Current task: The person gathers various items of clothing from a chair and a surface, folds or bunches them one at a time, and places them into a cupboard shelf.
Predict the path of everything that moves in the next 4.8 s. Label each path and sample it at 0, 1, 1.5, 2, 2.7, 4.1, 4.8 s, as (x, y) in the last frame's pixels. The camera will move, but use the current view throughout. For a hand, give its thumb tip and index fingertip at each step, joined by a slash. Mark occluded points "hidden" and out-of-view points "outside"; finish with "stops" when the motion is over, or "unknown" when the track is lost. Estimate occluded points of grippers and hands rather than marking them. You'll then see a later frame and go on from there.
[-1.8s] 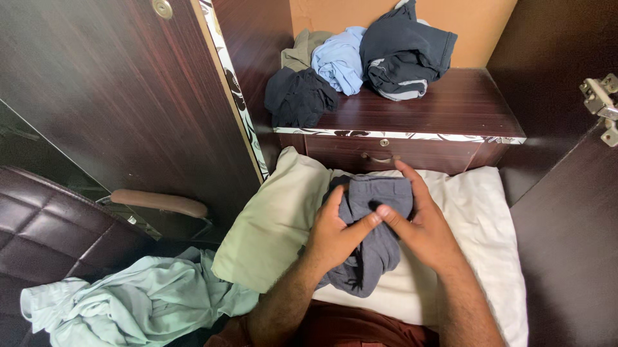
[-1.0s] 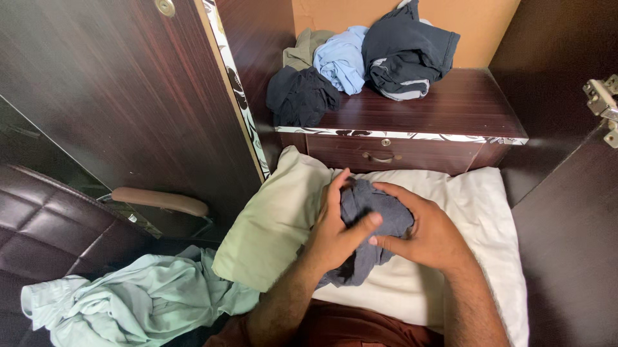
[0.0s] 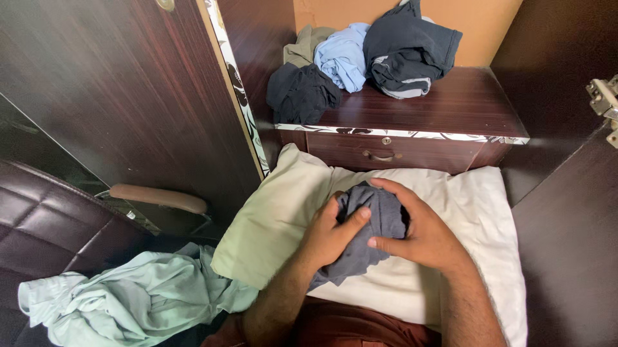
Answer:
dark gray garment: (365, 227) (366, 235) (386, 222) (369, 217) (382, 209) (371, 202) (371, 204)
left hand: (369, 212)/(353, 200) (365, 213)/(355, 187) (381, 259)/(347, 168) (362, 215)/(343, 184) (375, 254)/(339, 165) (363, 216)/(335, 172) (371, 237)/(349, 182)
right hand: (372, 248)/(374, 182) (367, 244)/(381, 169) (396, 206)/(396, 161) (373, 246)/(387, 163) (384, 214)/(387, 184) (372, 237)/(384, 174) (381, 233)/(388, 175)

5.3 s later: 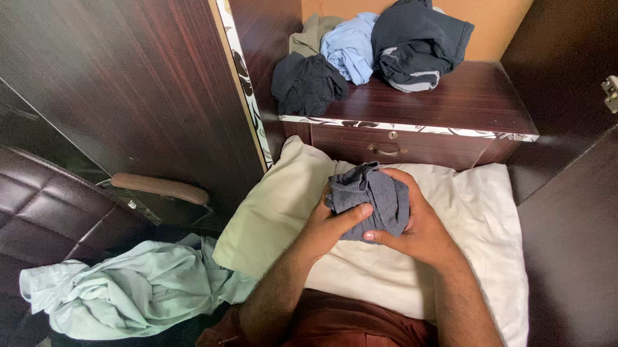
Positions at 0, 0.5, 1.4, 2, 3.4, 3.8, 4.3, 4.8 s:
dark gray garment: (371, 200) (381, 202) (388, 187) (412, 170) (346, 87) (351, 80) (354, 88) (354, 88)
left hand: (365, 208)/(355, 182) (382, 239)/(353, 171) (364, 213)/(343, 161) (370, 194)/(360, 177) (346, 102)/(330, 74) (348, 105)/(332, 73) (302, 151)/(281, 118) (160, 260)/(133, 241)
right hand: (366, 240)/(382, 169) (385, 223)/(395, 169) (387, 210)/(401, 163) (417, 169)/(432, 145) (343, 87)/(362, 53) (350, 91)/(374, 55) (309, 134)/(329, 90) (159, 264)/(152, 226)

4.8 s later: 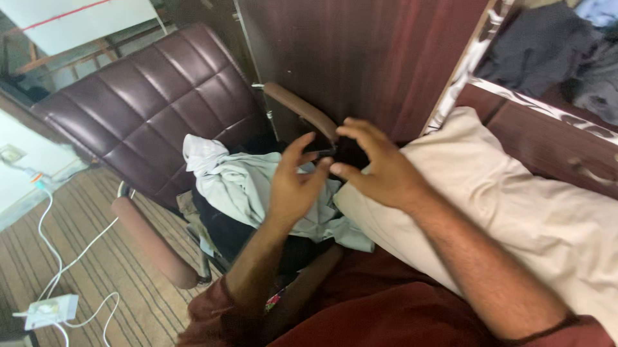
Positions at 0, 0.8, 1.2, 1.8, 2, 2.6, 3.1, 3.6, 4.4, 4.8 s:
pale mint green shirt: (253, 188) (269, 188) (265, 185) (325, 130) (400, 99) (556, 191) (569, 249) (566, 241) (557, 248) (572, 256)
left hand: (327, 165)/(311, 135) (230, 186)/(224, 185) (227, 186)/(245, 193) (293, 115)/(301, 92) (406, 73)/(378, 29) outside outside (582, 235)/(580, 196) (586, 248)/(586, 222) outside
right hand: (335, 169)/(342, 129) (266, 224)/(260, 196) (278, 196)/(274, 177) (363, 195)/(335, 174) (482, 186)/(468, 160) outside outside outside outside outside

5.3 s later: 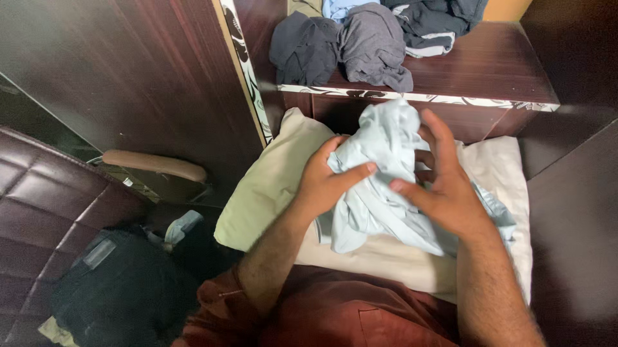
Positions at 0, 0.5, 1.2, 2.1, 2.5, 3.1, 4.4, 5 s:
pale mint green shirt: (384, 178) (389, 187) (377, 177) (365, 157) (364, 167) (394, 180) (370, 180) (393, 172)
left hand: (372, 166)/(364, 145) (378, 193)/(356, 132) (364, 168)/(354, 134) (334, 150)/(338, 135) (332, 138)/(345, 128) (351, 143)/(370, 146) (352, 147)/(358, 138) (392, 226)/(361, 122)
right hand: (392, 182)/(423, 114) (381, 181)/(398, 137) (379, 219)/(406, 119) (379, 193)/(388, 140) (412, 232)/(402, 145) (401, 177)/(429, 131) (368, 202)/(409, 120) (394, 184)/(413, 130)

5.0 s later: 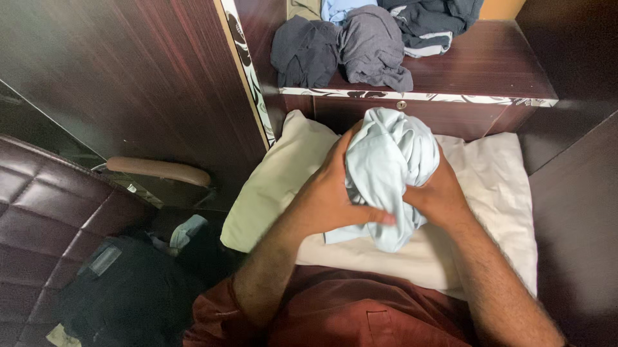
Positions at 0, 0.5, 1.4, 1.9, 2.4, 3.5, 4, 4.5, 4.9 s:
pale mint green shirt: (388, 172) (358, 163) (384, 171) (388, 160) (379, 154) (409, 197) (382, 167) (389, 139) (454, 89)
left hand: (389, 226)/(355, 123) (329, 140)/(325, 121) (330, 156)/(336, 111) (372, 208)/(341, 127) (347, 152)/(342, 136) (371, 206)/(363, 157) (363, 173)/(356, 145) (361, 143)/(363, 133) (384, 120)/(376, 82)
right hand: (390, 184)/(407, 129) (379, 224)/(385, 152) (396, 183)/(419, 126) (399, 180)/(405, 130) (373, 213)/(423, 113) (431, 158)/(460, 112) (398, 186)/(404, 129) (397, 169)/(413, 128) (466, 133)/(473, 112)

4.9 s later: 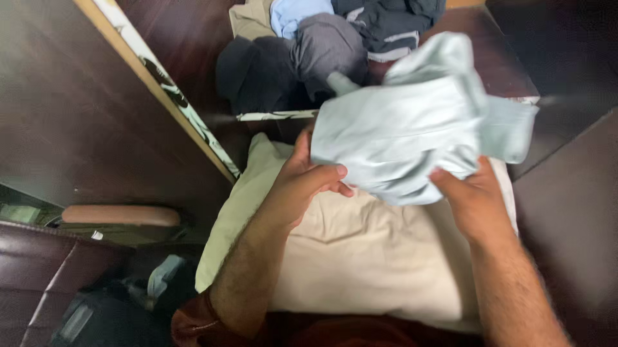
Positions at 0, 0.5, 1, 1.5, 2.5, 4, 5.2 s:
pale mint green shirt: (410, 130) (420, 10) (398, 17) (399, 24) (433, 132) hidden hidden
black jeans: (111, 318) (111, 318) (111, 318) (111, 318) (111, 318) (111, 318) outside
left hand: (337, 169)/(330, 124) (378, 61)/(361, 30) (372, 75)/(357, 40) (363, 85)/(362, 76) (321, 255)/(325, 247) outside outside
right hand: (432, 169)/(438, 144) (437, 51)/(462, 69) (414, 36)/(430, 38) (414, 36)/(443, 45) (353, 250)/(368, 222) outside/(101, 327) outside/(97, 338)

